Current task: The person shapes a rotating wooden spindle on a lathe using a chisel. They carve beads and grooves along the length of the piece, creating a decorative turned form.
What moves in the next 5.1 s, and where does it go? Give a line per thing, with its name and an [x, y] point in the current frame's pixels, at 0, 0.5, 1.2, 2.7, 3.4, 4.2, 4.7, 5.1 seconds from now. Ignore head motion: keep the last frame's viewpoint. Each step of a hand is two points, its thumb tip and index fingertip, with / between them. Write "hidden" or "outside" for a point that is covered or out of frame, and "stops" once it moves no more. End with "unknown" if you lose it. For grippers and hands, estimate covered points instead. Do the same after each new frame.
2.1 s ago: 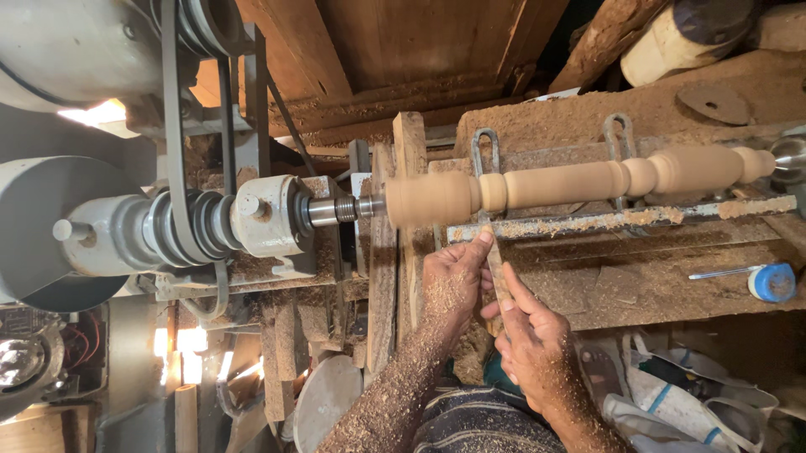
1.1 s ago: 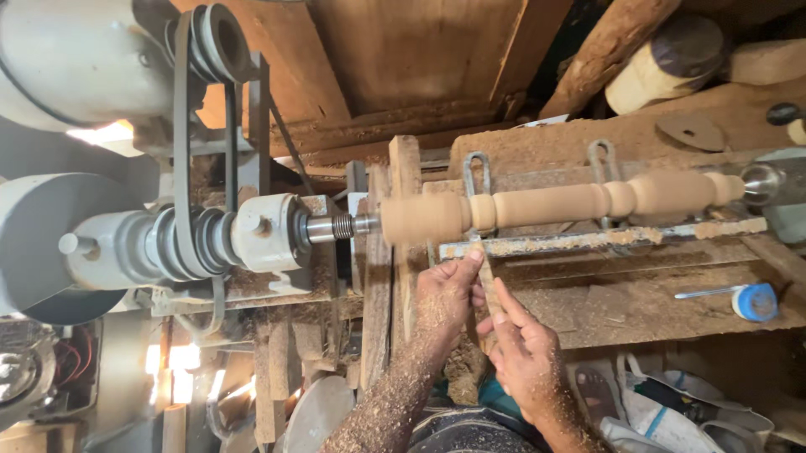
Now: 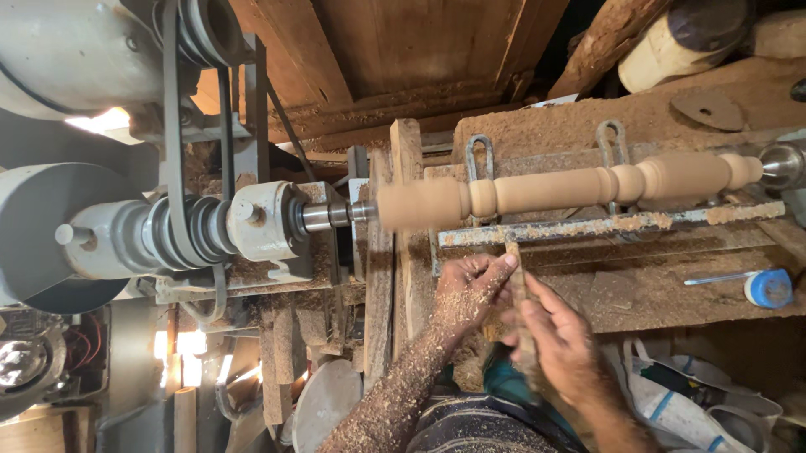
flat metal turning chisel: [520, 299] [503, 293] [499, 282] [520, 291] [498, 284] [511, 288] [497, 285] [496, 295]
left hand: [507, 257]/[510, 277] [518, 334]/[521, 340] [507, 314]/[505, 314] [541, 336]/[546, 347] [506, 313]/[510, 317] [524, 331]/[513, 307] [505, 321]/[497, 319] [499, 358]/[502, 356]
right hand: [527, 309]/[521, 278] [505, 283]/[519, 243] [502, 263]/[507, 236] [515, 272]/[516, 242] [498, 253]/[501, 231] [509, 277]/[514, 238] [499, 268]/[507, 234] [494, 313]/[490, 285]

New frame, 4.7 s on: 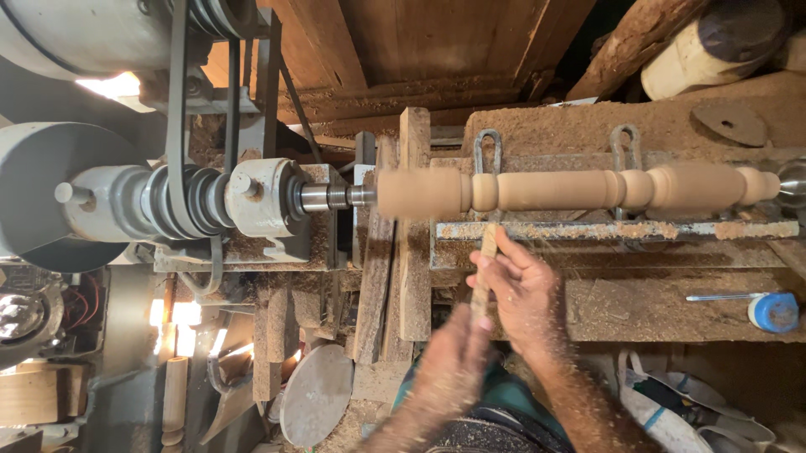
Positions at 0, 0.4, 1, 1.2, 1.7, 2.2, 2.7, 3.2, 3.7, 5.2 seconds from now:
flat metal turning chisel: [482, 279] [479, 290] [484, 278] [481, 273] [511, 265] [526, 262] [477, 277] [478, 274] [524, 264] [488, 281]
left hand: [485, 316]/[480, 314] [475, 352]/[480, 351] [467, 240]/[479, 262] [466, 236]/[476, 262] [482, 234]/[498, 252] [489, 237]/[505, 252] [464, 239]/[474, 262] [466, 235]/[474, 259] [486, 235]/[503, 254] [493, 314]/[498, 332]
right hand: [485, 262]/[498, 229] [475, 306]/[474, 279] [485, 296]/[490, 259] [481, 292]/[489, 255] [523, 286]/[516, 251] [536, 278]/[523, 245] [478, 299]/[486, 263] [477, 298]/[486, 260] [536, 277]/[522, 248] [487, 257]/[500, 231]

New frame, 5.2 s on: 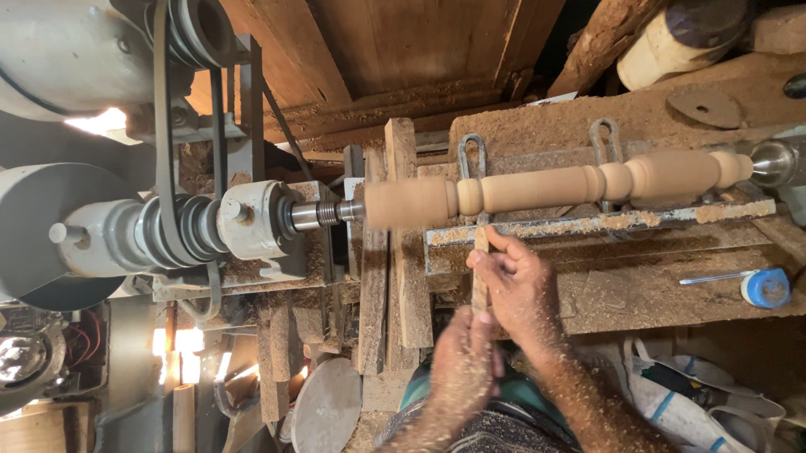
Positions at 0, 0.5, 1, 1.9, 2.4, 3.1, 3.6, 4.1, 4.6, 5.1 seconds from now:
flat metal turning chisel: [480, 282] [430, 269] [486, 281] [461, 279] [481, 278] [502, 269] [527, 252] [487, 280] stops
left hand: [487, 313]/[495, 331] [421, 283]/[424, 312] [494, 318]/[501, 316] [450, 315]/[460, 337] [462, 252]/[478, 268] [475, 239]/[495, 257] [489, 235]/[512, 250] [469, 251]/[480, 274] [463, 244]/[472, 267] [464, 241]/[473, 264]
right hand: [476, 258]/[488, 231] [460, 260]/[473, 231] [485, 268]/[494, 233] [460, 302]/[460, 274] [486, 302]/[487, 263] [513, 290]/[507, 254] [539, 260]/[521, 237] [491, 310]/[491, 267] [480, 302]/[486, 264] [483, 301]/[487, 263]

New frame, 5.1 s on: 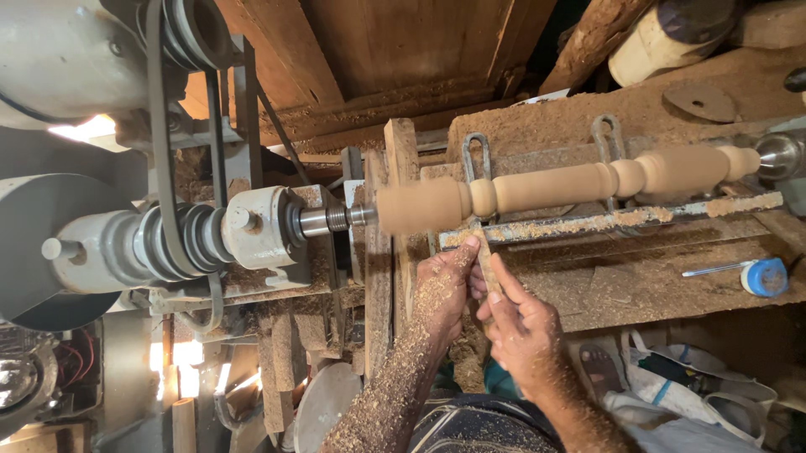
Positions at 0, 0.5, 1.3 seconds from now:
flat metal turning chisel: [491, 277] [534, 260] [510, 288]
left hand: [472, 241]/[481, 264] [494, 236]/[511, 250] [523, 326]/[527, 334]
right hand: [493, 301]/[495, 262] [543, 272]/[529, 243] [510, 281]/[517, 239]

